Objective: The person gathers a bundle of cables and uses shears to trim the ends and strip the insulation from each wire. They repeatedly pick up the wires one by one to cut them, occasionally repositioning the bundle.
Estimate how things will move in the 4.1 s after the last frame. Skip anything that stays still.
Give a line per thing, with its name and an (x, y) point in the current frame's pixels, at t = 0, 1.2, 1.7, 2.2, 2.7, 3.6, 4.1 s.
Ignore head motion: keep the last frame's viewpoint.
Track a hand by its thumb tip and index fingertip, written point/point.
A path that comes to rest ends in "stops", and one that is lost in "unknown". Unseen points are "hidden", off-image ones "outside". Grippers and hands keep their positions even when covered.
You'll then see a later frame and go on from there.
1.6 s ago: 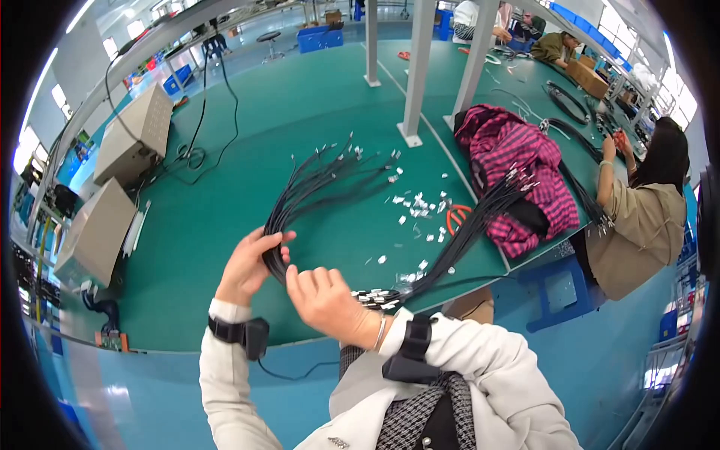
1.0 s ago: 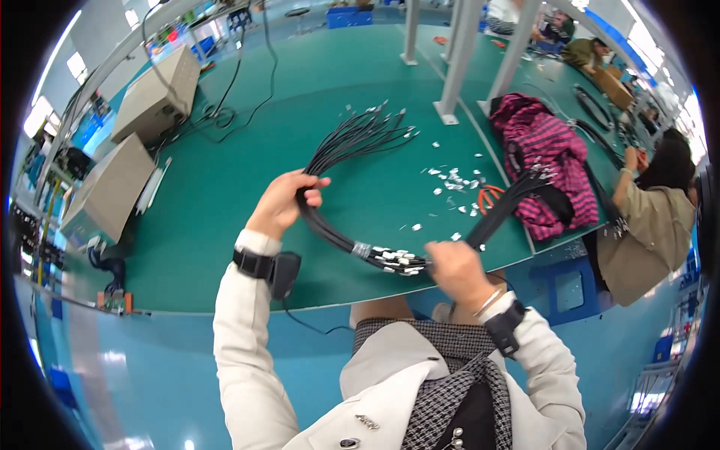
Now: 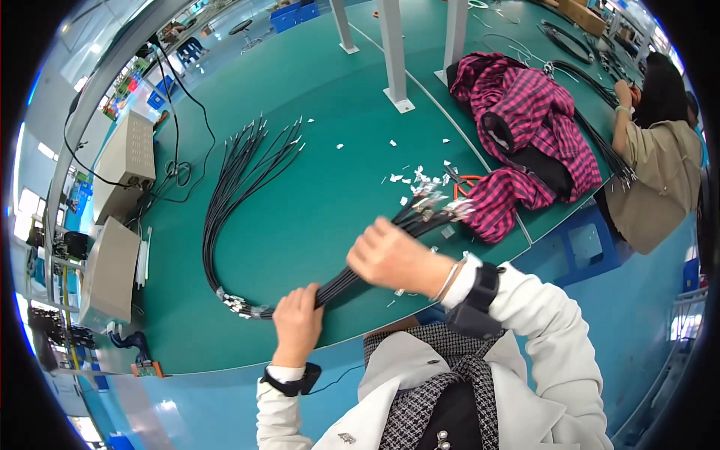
orange-handled shears: (465, 183) (465, 183) (465, 183) (462, 191) (469, 182) (465, 235) (471, 224)
pink and black plaid jacket: (523, 137) (533, 124) stops
left hand: (327, 308)/(315, 288) (343, 296)/(323, 284) (344, 295)/(324, 284) (361, 293)/(344, 273) (403, 287)/(394, 271) (402, 250)/(385, 239) (431, 266)/(427, 260)
right hand: (368, 260)/(372, 256) (508, 182)/(511, 176) (511, 184)/(512, 177) (475, 201)/(478, 191) (473, 186)/(481, 173) (456, 226)/(450, 242) (456, 217)/(447, 223)

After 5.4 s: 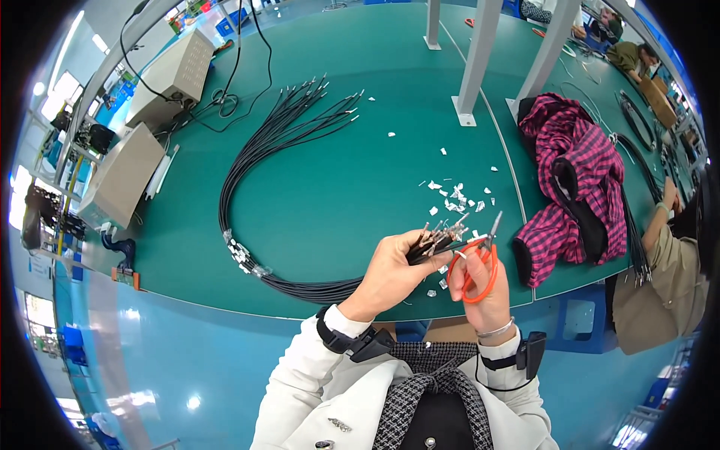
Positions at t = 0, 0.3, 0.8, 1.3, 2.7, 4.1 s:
bundle of black cables: (238, 253) (237, 255) (234, 258) (231, 264) (228, 262) (225, 265)
orange-handled shears: (478, 261) (476, 250) (476, 254) (460, 292) (474, 255) (478, 250)
left hand: (451, 258)/(451, 251) (451, 269)/(453, 269) (437, 259)/(438, 266) (428, 251)/(429, 261) (426, 253)/(429, 262) (416, 251)/(419, 258)
right hand: (477, 250)/(461, 265) (475, 239)/(459, 253) (478, 244)/(460, 265) (442, 288)/(444, 285) (437, 255)/(433, 253) (462, 249)/(456, 244)

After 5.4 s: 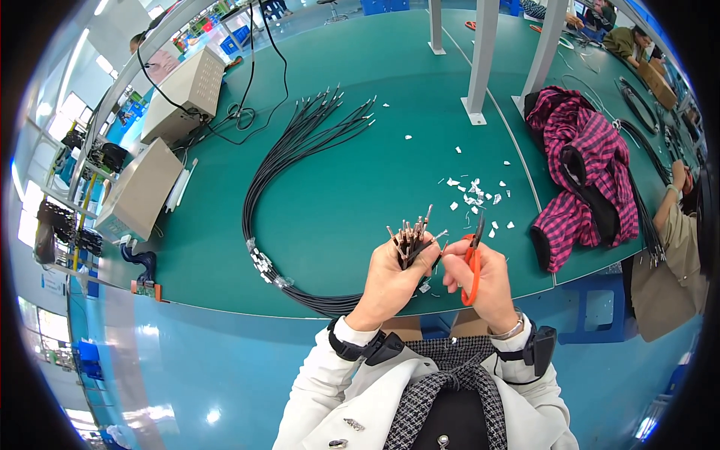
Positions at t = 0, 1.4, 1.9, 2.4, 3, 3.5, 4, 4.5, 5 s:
orange-handled shears: (472, 259) (496, 245) (487, 228) (479, 231) (484, 239) (488, 243) (495, 261) (481, 291) (485, 294)
left hand: (437, 250)/(437, 251) (440, 249)/(439, 248) (447, 253)/(450, 251) (449, 253)/(453, 250) (452, 253)/(452, 253) (452, 254)/(451, 255) (453, 256)/(454, 251) (452, 263)/(453, 254) (453, 272)/(458, 259)
right hand: (452, 256)/(446, 260) (495, 229)/(476, 257) (471, 224)/(467, 240) (470, 228)/(470, 243) (479, 231)/(472, 249) (479, 235)/(473, 250) (489, 248)/(475, 266) (470, 278)/(458, 300) (462, 284)/(464, 299)

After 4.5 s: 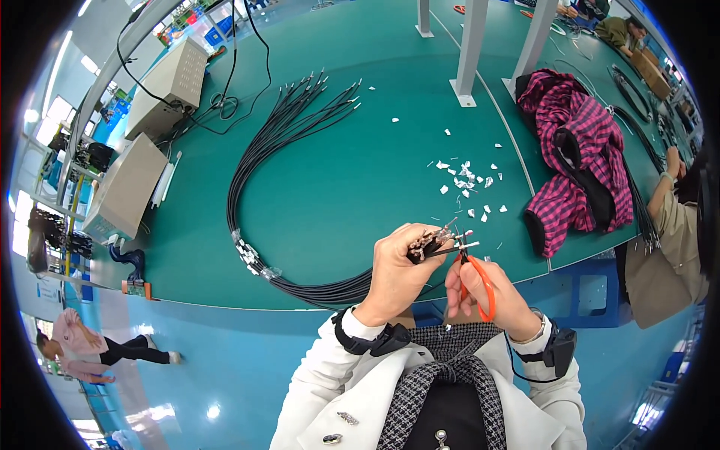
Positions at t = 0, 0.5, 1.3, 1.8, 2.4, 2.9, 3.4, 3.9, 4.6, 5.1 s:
bundle of black cables: (248, 255) (249, 254) (248, 256) (246, 254) (243, 255) (240, 256) (240, 257) (242, 257) (232, 257) (235, 258)
orange-handled shears: (475, 278) (479, 281) (491, 254) (494, 256) (492, 240) (512, 221) (458, 251) (437, 269) (460, 260) (459, 255)
left hand: (443, 249)/(444, 240) (445, 259)/(450, 245) (437, 260)/(439, 247) (441, 272)/(448, 249) (435, 253)/(439, 259) (433, 237)/(433, 235) (419, 233)/(414, 232) (416, 238)/(413, 242) (427, 244)/(432, 240) (425, 243)/(424, 244)
right hand: (463, 265)/(451, 288) (455, 272)/(457, 287) (463, 253)/(457, 244) (472, 253)/(463, 246) (465, 241)/(451, 239) (487, 218)/(478, 210) (436, 252)/(428, 257) (423, 265)/(423, 263) (431, 262)/(427, 267) (437, 254)/(429, 258)

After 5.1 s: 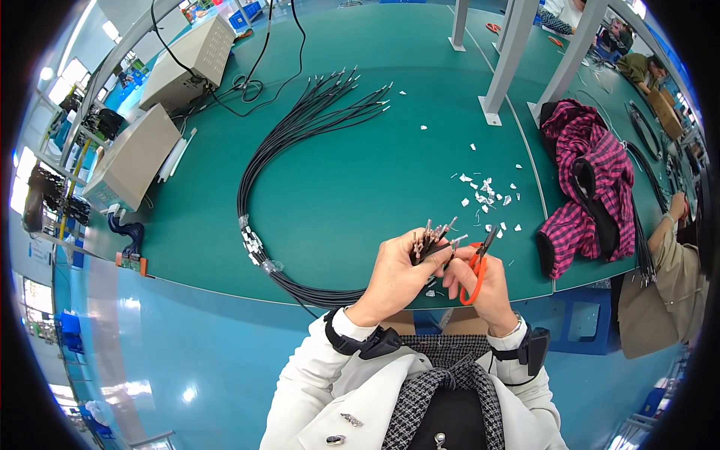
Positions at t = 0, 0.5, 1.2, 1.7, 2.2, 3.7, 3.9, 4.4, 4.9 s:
orange-handled shears: (477, 267) (468, 302) (465, 285) (510, 254) (497, 243) (493, 248) (495, 244) (478, 286) (474, 286)
right hand: (457, 263)/(448, 266) (455, 293)/(437, 317) (468, 263)/(442, 305) (506, 239)/(485, 266) (485, 236)/(481, 254) (478, 243)/(474, 258) (477, 240)/(472, 249) (468, 278)/(458, 288) (456, 280)/(453, 295)

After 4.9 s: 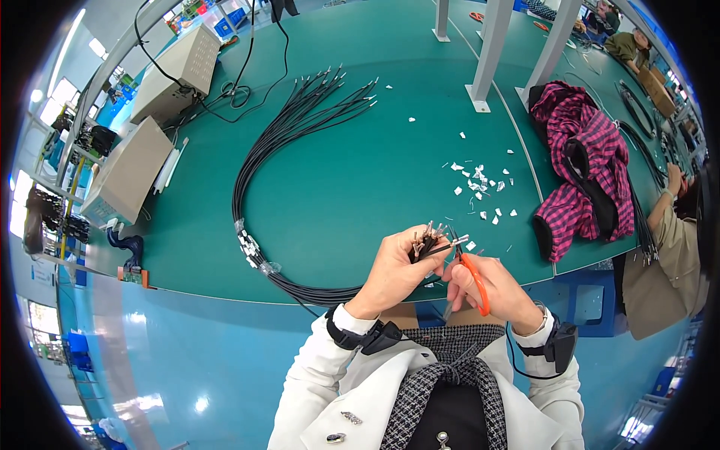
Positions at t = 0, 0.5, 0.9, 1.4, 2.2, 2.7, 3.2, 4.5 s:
bundle of black cables: (249, 245) (246, 242) (242, 254) (243, 243) (241, 253) (244, 243) (239, 264) (246, 247)
orange-handled shears: (470, 273) (465, 265) (462, 269) (453, 253) (480, 240) (473, 232) (478, 256) (455, 251)
left hand: (447, 250)/(446, 250) (445, 247)/(444, 243) (442, 251)/(443, 249) (417, 231)/(425, 239) (436, 244)/(436, 241) (430, 246)/(435, 255) (440, 248)/(442, 256) (425, 240)/(426, 246)
right hand: (451, 268)/(450, 284) (443, 265)/(457, 275) (441, 270)/(458, 273) (434, 251)/(442, 259) (455, 234)/(451, 232) (449, 240)/(440, 237) (461, 253)/(458, 252) (427, 258)/(427, 265)

